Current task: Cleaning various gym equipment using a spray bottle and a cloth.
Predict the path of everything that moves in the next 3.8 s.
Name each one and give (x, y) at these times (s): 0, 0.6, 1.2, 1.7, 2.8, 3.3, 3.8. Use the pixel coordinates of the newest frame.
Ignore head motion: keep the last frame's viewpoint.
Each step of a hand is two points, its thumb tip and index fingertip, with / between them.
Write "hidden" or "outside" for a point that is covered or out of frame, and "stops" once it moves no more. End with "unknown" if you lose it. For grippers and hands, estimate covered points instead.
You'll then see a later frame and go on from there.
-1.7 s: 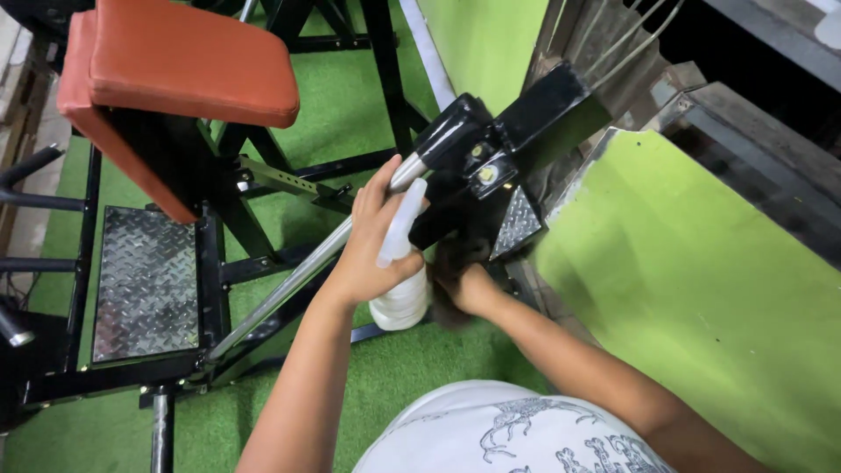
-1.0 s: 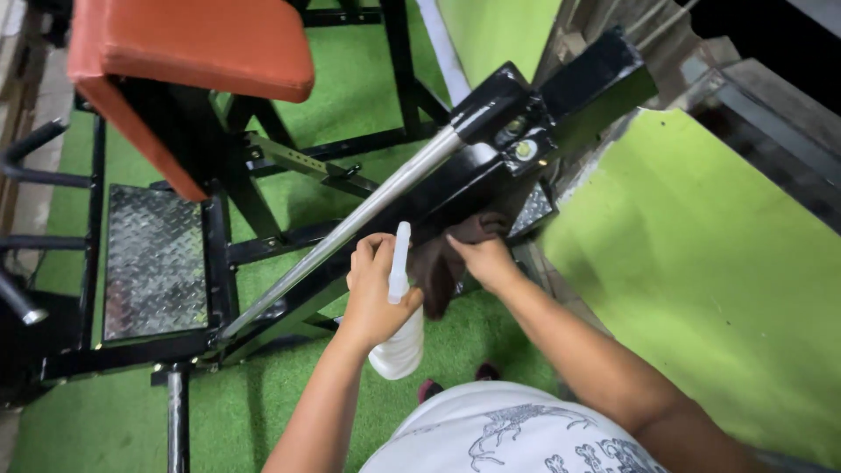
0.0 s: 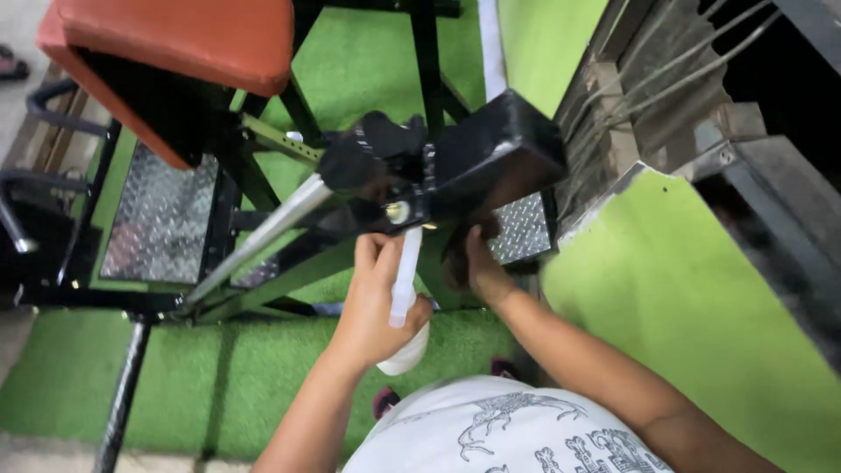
white spray bottle: (403, 313) (461, 299) (474, 298) (492, 292) (511, 317) (508, 324) (456, 354)
dark brown cloth: (459, 260) (446, 252) (474, 210) (461, 254) (541, 117) (553, 114) (471, 195)
left hand: (422, 304)/(416, 240) (466, 294)/(449, 240) (480, 301)/(463, 242) (495, 293)/(479, 237) (514, 303)/(493, 243) (516, 307)/(495, 249) (470, 337)/(450, 278)
right hand: (473, 230)/(451, 234) (458, 241)/(442, 225) (441, 160)/(428, 169) (439, 222)/(430, 236) (551, 66)/(494, 74) (559, 73)/(494, 70) (481, 110)/(453, 100)

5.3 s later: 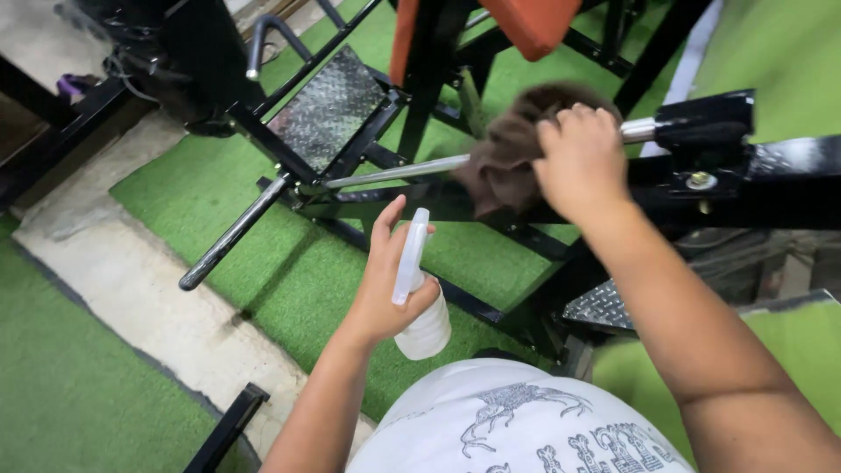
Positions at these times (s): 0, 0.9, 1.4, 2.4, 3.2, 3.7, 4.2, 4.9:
white spray bottle: (418, 297) (332, 282) (277, 211) (247, 278) (161, 303) (155, 310) (123, 295) (67, 192)
dark brown cloth: (515, 151) (390, 181) (344, 184) (277, 156) (188, 261) (245, 205) (227, 222) (283, 232)
left hand: (433, 283)/(431, 228) (341, 267)/(325, 229) (283, 203)/(267, 179) (249, 264)/(237, 262) (167, 295)/(155, 285) (160, 300)/(152, 291) (132, 287)/(123, 271) (78, 189)/(79, 173)
right hand: (538, 158)/(550, 129) (405, 174)/(407, 164) (355, 184)/(360, 178) (298, 152)/(285, 136) (194, 268)/(168, 280) (247, 221)/(235, 215) (222, 237)/(224, 223) (280, 220)/(293, 221)

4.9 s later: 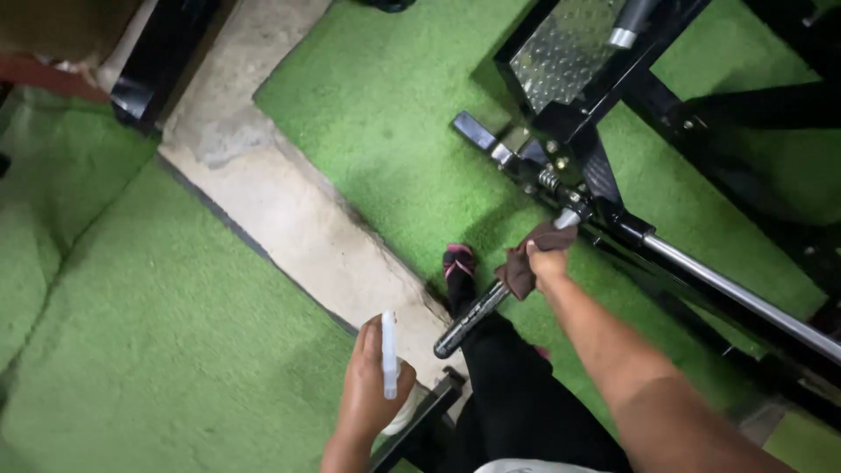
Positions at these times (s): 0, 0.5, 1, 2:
white spray bottle: (394, 378) (463, 312) (463, 202) (428, 159)
dark brown cloth: (528, 258) (639, 225) (601, 110) (599, 110)
left hand: (402, 365)/(384, 315) (470, 316)/(488, 266) (459, 213)/(488, 164) (423, 175)/(474, 117)
right hand: (527, 243)/(538, 239) (646, 213)/(654, 206) (558, 123)/(611, 91) (558, 117)/(579, 92)

